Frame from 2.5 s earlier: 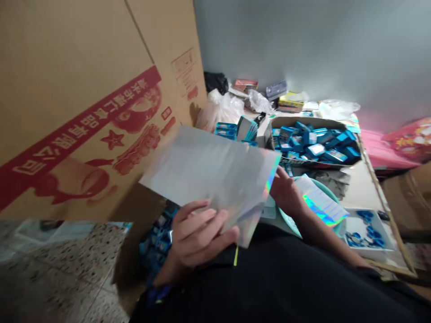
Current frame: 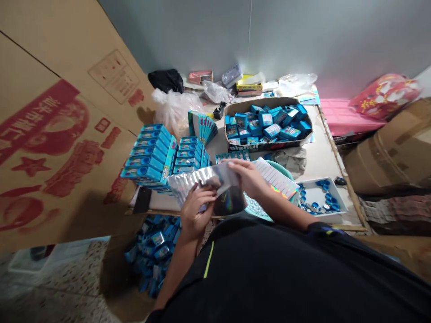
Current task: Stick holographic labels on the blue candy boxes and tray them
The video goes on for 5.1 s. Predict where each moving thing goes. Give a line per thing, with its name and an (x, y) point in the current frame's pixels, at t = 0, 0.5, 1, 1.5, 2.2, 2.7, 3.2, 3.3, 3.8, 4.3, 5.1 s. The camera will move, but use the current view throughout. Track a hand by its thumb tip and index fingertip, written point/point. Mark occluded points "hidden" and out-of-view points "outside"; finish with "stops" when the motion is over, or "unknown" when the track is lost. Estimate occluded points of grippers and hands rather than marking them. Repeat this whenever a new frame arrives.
holographic label sheet: (212, 187) (284, 190) (287, 184) (287, 184) (287, 184) (289, 182) (283, 181) (284, 184) (279, 181) (278, 186) (282, 189)
small holographic label: (210, 182) (206, 179) (196, 171) (188, 152) (192, 153) hidden hidden hidden hidden hidden hidden
small holographic label: hidden hidden hidden hidden hidden hidden hidden hidden hidden (285, 176) (194, 144)
left hand: (214, 200)/(213, 200) (200, 183)/(196, 174) (192, 171)/(190, 165) (186, 150)/(183, 146) (180, 151)/(183, 141) (267, 175)/(274, 174) (298, 174)/(298, 170) (297, 175)/(297, 173) (289, 190)/(291, 187) (278, 175)/(269, 173) (193, 143)/(191, 146)
right hand: (231, 164)/(226, 163) (306, 172)/(312, 165) (202, 167)/(199, 157) (195, 154)/(196, 154) (198, 159)/(199, 153) (309, 177)/(313, 173) (305, 183)/(307, 180) (304, 183)/(304, 181) (301, 186)/(299, 184) (307, 185)/(307, 181) (200, 145)/(199, 142)

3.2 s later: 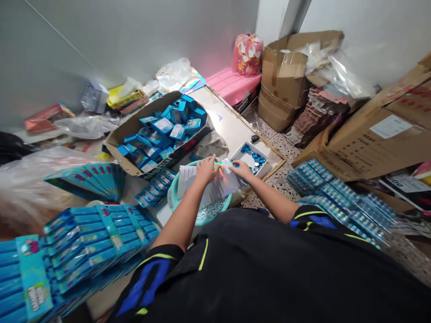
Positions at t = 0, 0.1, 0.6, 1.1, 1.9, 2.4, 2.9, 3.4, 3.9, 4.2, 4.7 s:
holographic label sheet: (212, 182) (215, 183) (211, 183) (212, 189) (211, 194) (211, 194) (211, 194) (208, 192) (218, 187) (213, 195) (170, 212)
small holographic label: hidden hidden hidden (198, 186) (52, 244) (66, 239) (69, 234) hidden hidden hidden hidden
left hand: (219, 168)/(218, 163) (220, 168)/(220, 165) (221, 185)/(222, 180) (192, 189)/(188, 191) (53, 242)/(59, 243) (63, 242)/(68, 240) (50, 251)/(55, 243) (200, 188)/(205, 181) (221, 181)/(222, 175) (225, 200)/(223, 195) (169, 208)/(162, 204)
right hand: (230, 169)/(230, 165) (229, 169)/(229, 167) (230, 172)/(229, 172) (230, 171)/(229, 167) (69, 235)/(70, 229) (80, 231)/(81, 226) (127, 224)/(126, 221) (226, 178)/(230, 169) (230, 173)/(231, 175) (223, 175)/(225, 175) (197, 180)/(198, 174)

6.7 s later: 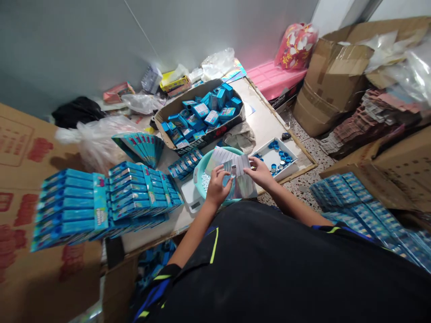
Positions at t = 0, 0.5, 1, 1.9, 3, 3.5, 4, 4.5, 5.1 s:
holographic label sheet: (237, 176) (237, 174) (237, 173) (235, 176) (230, 176) (227, 177) (222, 179) (223, 180) (226, 172)
left hand: (231, 179)/(230, 176) (237, 176)/(233, 176) (236, 171)/(232, 172) (231, 163)/(233, 163) (231, 164)/(230, 163) (233, 161)/(231, 162) (229, 164)/(228, 167) (230, 160)/(227, 164) (231, 174)/(231, 175)
right hand: (243, 169)/(243, 160) (243, 167)/(243, 160) (243, 166)/(243, 159) (242, 167)/(242, 161) (243, 167)/(241, 159) (233, 167)/(233, 163) (229, 171)/(229, 174) (229, 173)/(230, 177) (235, 174)/(234, 162)

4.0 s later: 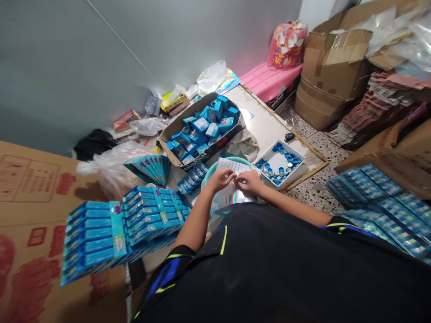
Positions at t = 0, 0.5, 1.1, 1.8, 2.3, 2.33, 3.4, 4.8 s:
holographic label sheet: (230, 192) (231, 193) (233, 183) (228, 193) (228, 197) (228, 197) (221, 205) (221, 205)
small holographic label: hidden hidden hidden hidden (212, 172) (210, 172) (159, 220) (139, 198)
left hand: (235, 175)/(234, 178) (236, 172)/(233, 176) (238, 185)/(238, 186) (240, 196)/(244, 197) (207, 174)/(199, 167) (204, 173)/(194, 165) (159, 219)/(147, 211) (134, 198)/(127, 195)
right hand: (236, 182)/(236, 186) (236, 185)/(238, 189) (242, 184)/(240, 172) (242, 192)/(244, 189) (242, 193)/(243, 188) (241, 193)/(243, 188) (166, 220)/(170, 216) (142, 199)/(158, 194)

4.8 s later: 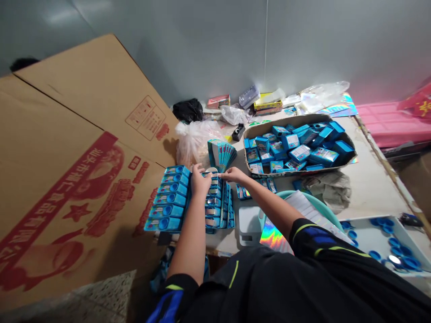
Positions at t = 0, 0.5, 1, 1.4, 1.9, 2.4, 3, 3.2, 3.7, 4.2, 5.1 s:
holographic label sheet: (276, 237) (276, 237) (276, 237) (276, 237) (276, 237) (297, 236) (303, 239) (303, 240) (298, 239) (303, 240) (289, 282)
tray of blue candy boxes: (212, 197) (210, 199) (224, 209) (262, 189) (259, 180) stops
left hand: (210, 172)/(205, 165) (212, 243)/(195, 239) unknown
right hand: (217, 178)/(227, 180) (208, 179)/(211, 178) (239, 191)/(238, 189) (283, 184)/(280, 181) (286, 188)/(285, 183) (305, 246)/(302, 239) (347, 232)/(337, 225) (344, 233)/(333, 225) (338, 242)/(331, 238) (364, 277)/(358, 268) (303, 248)/(298, 238)

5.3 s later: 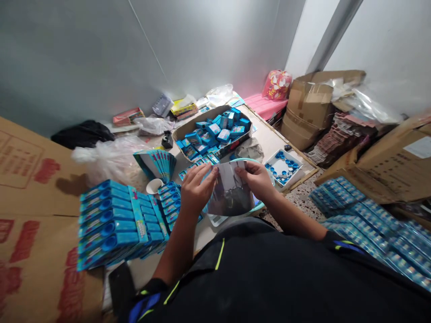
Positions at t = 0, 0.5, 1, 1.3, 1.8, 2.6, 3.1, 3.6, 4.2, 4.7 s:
holographic label sheet: (231, 188) (239, 179) (238, 193) (238, 193) (238, 193) (247, 189) (253, 190) (244, 191) stops
small holographic label: hidden (212, 201) (188, 218) (187, 221) (183, 224) hidden hidden hidden hidden hidden
small holographic label: hidden hidden hidden hidden hidden hidden hidden (224, 203) (182, 218) (175, 216)
left hand: (214, 178)/(218, 171) (210, 202)/(205, 205) (184, 215)/(183, 220) (184, 219)/(185, 222) (180, 226)/(177, 220) (242, 188)/(248, 181) (247, 187)/(247, 188) (222, 207)/(221, 207) (188, 220)/(185, 219) (178, 212)/(181, 215)
right hand: (233, 170)/(233, 172) (259, 167)/(259, 166) (194, 214)/(190, 205) (190, 216)/(191, 213) (186, 222)/(195, 215) (261, 199)/(260, 192) (260, 197)/(259, 192) (259, 197)/(258, 190) (186, 228)/(182, 211) (186, 199)/(191, 198)

